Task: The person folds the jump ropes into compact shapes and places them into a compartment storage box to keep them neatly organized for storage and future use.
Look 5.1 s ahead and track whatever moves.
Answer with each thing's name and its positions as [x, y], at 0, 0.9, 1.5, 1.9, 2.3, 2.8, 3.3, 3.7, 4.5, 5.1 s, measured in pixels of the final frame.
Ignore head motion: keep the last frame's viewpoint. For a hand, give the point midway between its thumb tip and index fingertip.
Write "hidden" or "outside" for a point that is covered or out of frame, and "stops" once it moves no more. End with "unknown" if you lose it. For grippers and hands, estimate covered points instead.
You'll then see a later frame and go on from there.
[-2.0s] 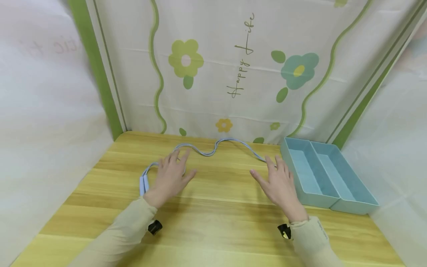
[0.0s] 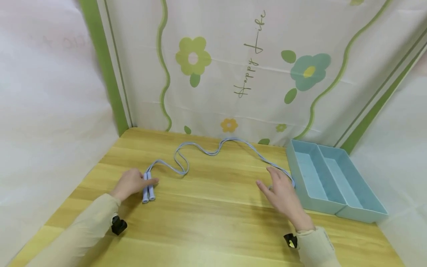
light blue jump rope: [200, 148] [201, 150] [201, 148] [202, 149] [201, 149] [190, 154] [207, 159] [216, 162] [218, 162] [221, 160]
left hand: [148, 187] [148, 184] [149, 180] [154, 173] [164, 171] [178, 171] [200, 171] [212, 171] [214, 172] [217, 176]

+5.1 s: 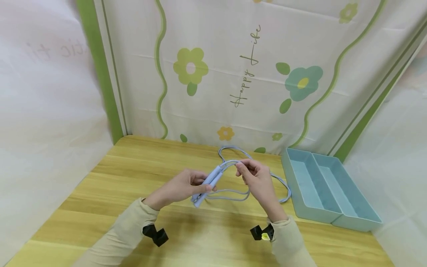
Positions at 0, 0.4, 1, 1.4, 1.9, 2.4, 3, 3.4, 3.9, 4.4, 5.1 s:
light blue jump rope: [218, 171] [220, 175] [224, 175] [223, 178] [223, 175] [221, 169] [222, 171] [216, 158] [205, 154] [213, 157] [214, 159]
left hand: [213, 187] [214, 189] [215, 193] [217, 193] [219, 184] [213, 179] [218, 185] [214, 172] [209, 163] [217, 167] [219, 169]
right hand: [236, 166] [243, 162] [250, 162] [250, 164] [253, 161] [255, 162] [255, 160] [247, 167] [239, 171] [231, 174] [224, 176]

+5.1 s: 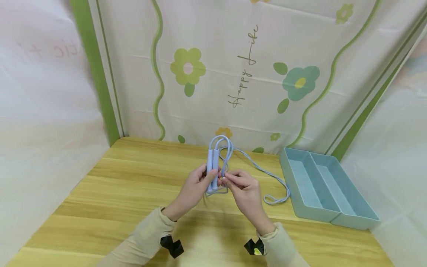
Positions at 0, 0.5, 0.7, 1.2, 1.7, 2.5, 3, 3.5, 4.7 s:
light blue jump rope: [213, 161] [214, 162] [214, 162] [212, 163] [214, 165] [215, 166] [207, 160] [199, 162] [222, 191]
left hand: [218, 171] [217, 172] [217, 172] [219, 172] [222, 176] [221, 180] [212, 174] [199, 174] [219, 201]
right hand: [223, 178] [220, 182] [219, 182] [217, 182] [221, 182] [220, 184] [213, 190] [227, 200] [231, 182]

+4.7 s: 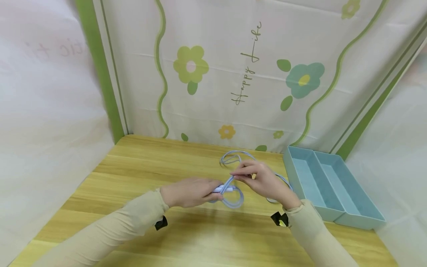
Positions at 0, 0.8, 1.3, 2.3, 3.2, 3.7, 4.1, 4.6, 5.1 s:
light blue jump rope: [223, 189] [226, 191] [222, 177] [208, 160] [203, 160] [215, 180] [224, 188] [227, 193] [230, 190]
left hand: [221, 199] [228, 191] [223, 180] [210, 160] [206, 163] [216, 184] [226, 191] [229, 196] [234, 191]
right hand: [233, 179] [231, 178] [233, 177] [216, 188] [224, 197] [233, 191] [235, 179] [234, 174] [238, 178]

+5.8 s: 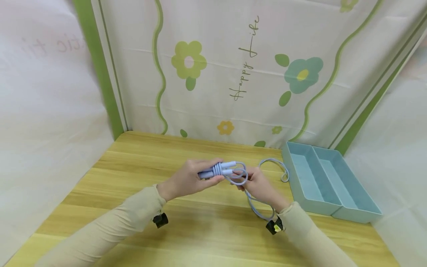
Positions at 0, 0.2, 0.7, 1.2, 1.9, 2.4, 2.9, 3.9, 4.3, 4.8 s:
light blue jump rope: [219, 169] [214, 160] [212, 163] [217, 162] [224, 173] [223, 174] [224, 181] [233, 191] stops
left hand: [223, 172] [219, 166] [217, 168] [220, 166] [225, 177] [224, 178] [224, 185] [235, 194] stops
right hand: [232, 182] [223, 185] [224, 193] [230, 187] [235, 188] [233, 184] [235, 185] [241, 183] [241, 182] [238, 182]

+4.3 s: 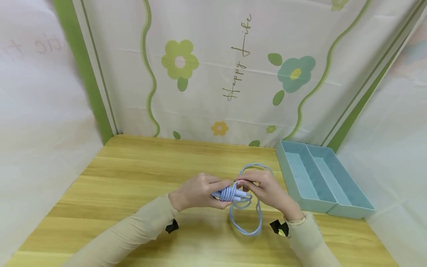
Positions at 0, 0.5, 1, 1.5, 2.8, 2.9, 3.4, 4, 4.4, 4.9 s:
light blue jump rope: [228, 194] [227, 195] [219, 166] [214, 164] [221, 175] [221, 175] [220, 176] [219, 182] stops
left hand: [231, 197] [232, 197] [224, 169] [220, 167] [224, 178] [223, 178] [224, 179] [221, 183] [220, 184] [222, 187]
right hand: [238, 185] [234, 185] [235, 182] [225, 184] [230, 190] [230, 190] [230, 191] [228, 193] [229, 192] [230, 190]

